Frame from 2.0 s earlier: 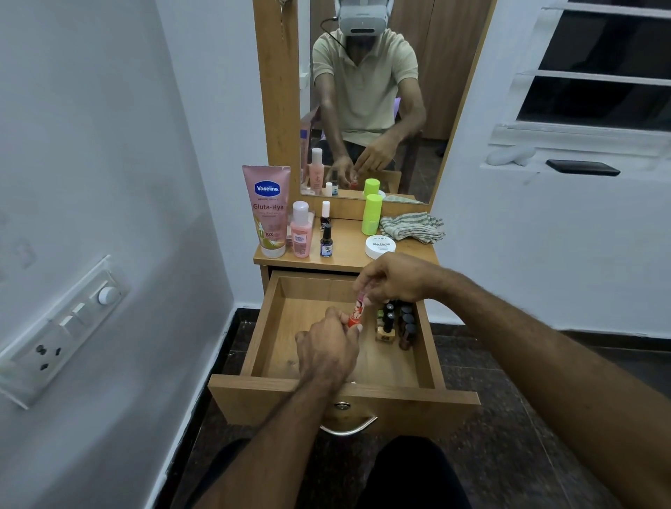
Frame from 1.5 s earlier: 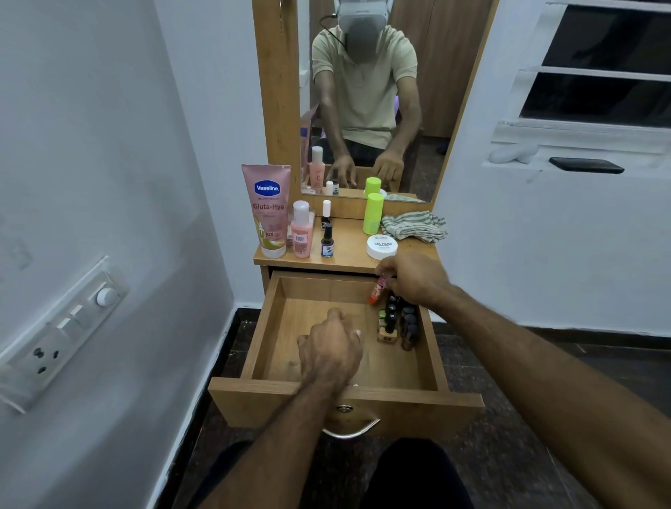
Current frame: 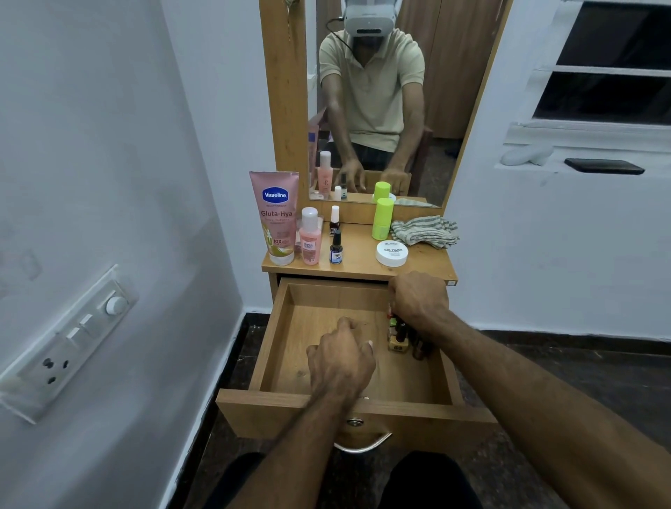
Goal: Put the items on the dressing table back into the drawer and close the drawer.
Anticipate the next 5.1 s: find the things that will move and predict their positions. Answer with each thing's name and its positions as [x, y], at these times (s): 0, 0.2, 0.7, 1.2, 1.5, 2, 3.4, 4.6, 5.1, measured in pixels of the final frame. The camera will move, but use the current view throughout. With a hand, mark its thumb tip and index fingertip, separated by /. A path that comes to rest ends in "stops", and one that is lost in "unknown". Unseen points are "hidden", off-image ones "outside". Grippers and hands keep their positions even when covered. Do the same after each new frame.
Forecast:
lime green bottle: [383, 219] [383, 219] [383, 219] [383, 219] [380, 219] [380, 210] [407, 360] stops
dark nail polish with black cap: [335, 250] [335, 250] [335, 250] [335, 250] [335, 250] [335, 250] [335, 250] [377, 308] [379, 317]
left hand: [372, 337]/[355, 321] [372, 337]/[356, 320] [372, 336]/[357, 320] [368, 333]/[351, 321] [367, 332]/[350, 319] [367, 331]/[351, 321] [359, 330]/[346, 314] [347, 328]/[337, 311] [349, 329]/[337, 312]
right hand: [401, 297]/[399, 295] [401, 294]/[399, 296] [396, 297]/[395, 296] [381, 250]/[387, 238] [374, 231]/[382, 190] [379, 210]/[381, 187] [395, 333]/[393, 309] [385, 288]/[374, 286] [388, 302]/[385, 301]

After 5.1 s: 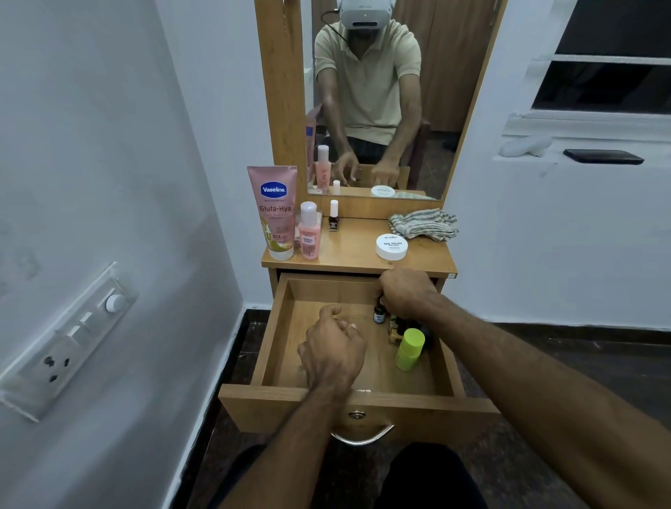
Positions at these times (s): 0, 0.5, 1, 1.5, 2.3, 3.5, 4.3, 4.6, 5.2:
round white jar: [391, 247] [385, 242] [371, 270] [364, 339] [367, 337] [374, 337] stops
dark nail polish with white cap: [333, 215] [333, 215] [333, 215] [333, 215] [333, 215] [343, 236] [367, 303] stops
left hand: [350, 323]/[338, 306] [352, 323]/[338, 305] [342, 321]/[333, 304] [339, 321]/[326, 299] [342, 321]/[329, 300] [333, 312]/[323, 299] stops
right hand: [388, 296]/[385, 295] [377, 257]/[376, 249] [365, 286]/[366, 256] [369, 351]/[357, 325] [367, 345]/[374, 329] [347, 221]/[343, 216] [370, 290]/[365, 288] [371, 290]/[367, 289] [306, 245]/[310, 218]

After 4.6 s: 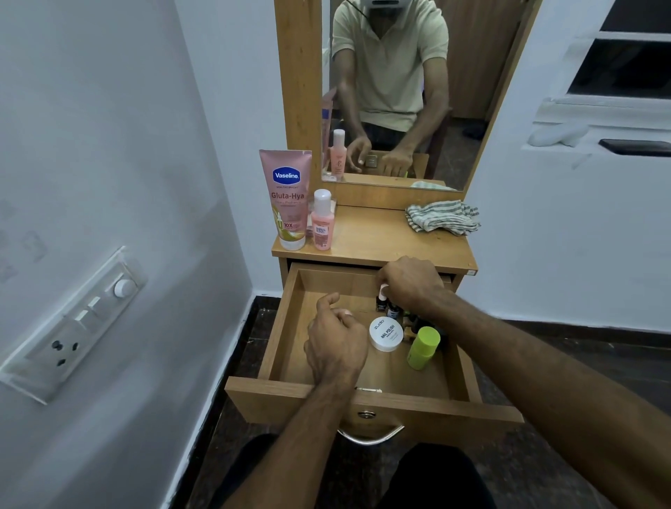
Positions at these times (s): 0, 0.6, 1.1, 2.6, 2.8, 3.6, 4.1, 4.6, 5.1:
lime green bottle: [424, 347] [424, 347] [424, 347] hidden hidden [439, 334] [434, 330] [404, 326] [404, 326]
small pink bottle with pale cap: [323, 220] [322, 220] [370, 272] [418, 373] [423, 378] [426, 373] [409, 379] stops
left hand: [346, 310]/[335, 292] [345, 309]/[338, 289] [338, 290]/[348, 290] [386, 381]/[389, 364] [393, 383]/[395, 366] [398, 388]/[396, 369] [392, 370]/[388, 347] [287, 196]/[244, 189] [296, 213]/[274, 207]
right hand: [384, 284]/[380, 283] [319, 235]/[323, 206] [375, 289]/[373, 272] [426, 357]/[435, 363] [423, 350]/[438, 357] [425, 343]/[411, 326] [418, 336]/[409, 313] [322, 254]/[329, 216] [293, 247]/[310, 209]

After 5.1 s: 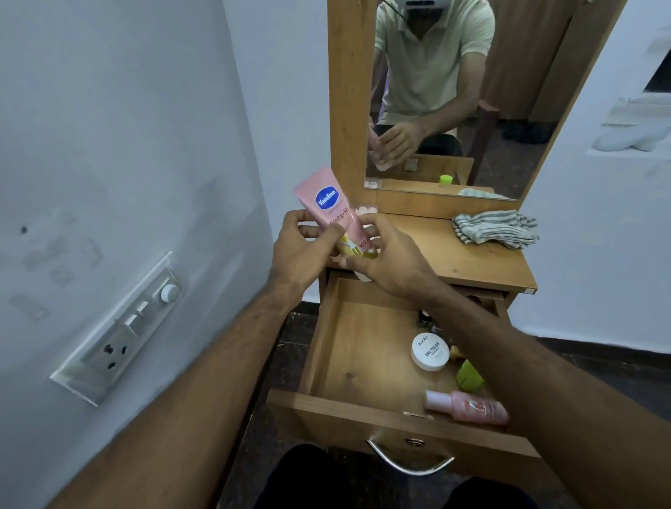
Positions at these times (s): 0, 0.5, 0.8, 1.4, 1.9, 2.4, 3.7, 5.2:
pink Vaseline lotion tube: [337, 213] [392, 359] [389, 369] [383, 379] [383, 383] [383, 388] stops
clear box of pink press-on nails: [366, 215] [366, 215] [366, 215] [366, 215] [366, 215] [366, 215] [343, 249] [366, 328]
left hand: [343, 225]/[319, 218] [385, 384]/[393, 331] [375, 387]/[386, 348] [368, 391]/[375, 357] [361, 393]/[375, 364] [356, 396]/[373, 365] [317, 263]/[311, 252] [365, 349]/[356, 333]
right hand: [338, 260]/[356, 220] [424, 381]/[405, 343] [414, 390]/[396, 353] [434, 406]/[449, 382] [436, 408]/[459, 392] [447, 413]/[445, 377] [363, 252]/[367, 245] [383, 345]/[377, 332]

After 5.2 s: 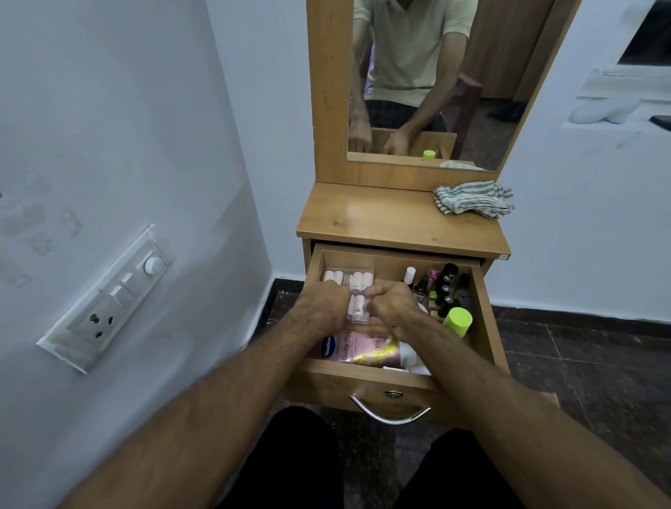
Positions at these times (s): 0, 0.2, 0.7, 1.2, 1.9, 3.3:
clear box of pink press-on nails: [349, 293] [349, 293] [357, 311] [357, 311] hidden hidden
wooden drawer with metal handle: [393, 395] [393, 395] [393, 395] [392, 389] [394, 285] [394, 260]
left hand: [349, 314]/[341, 300] [346, 318]/[340, 300] [364, 321]/[366, 299] [395, 373]/[384, 344] [383, 332]/[374, 282] [366, 318]/[366, 260]
right hand: [366, 311]/[361, 298] [367, 310]/[359, 299] [400, 355]/[400, 345] [432, 374]/[434, 375] [426, 340]/[428, 292] [430, 318]/[438, 268]

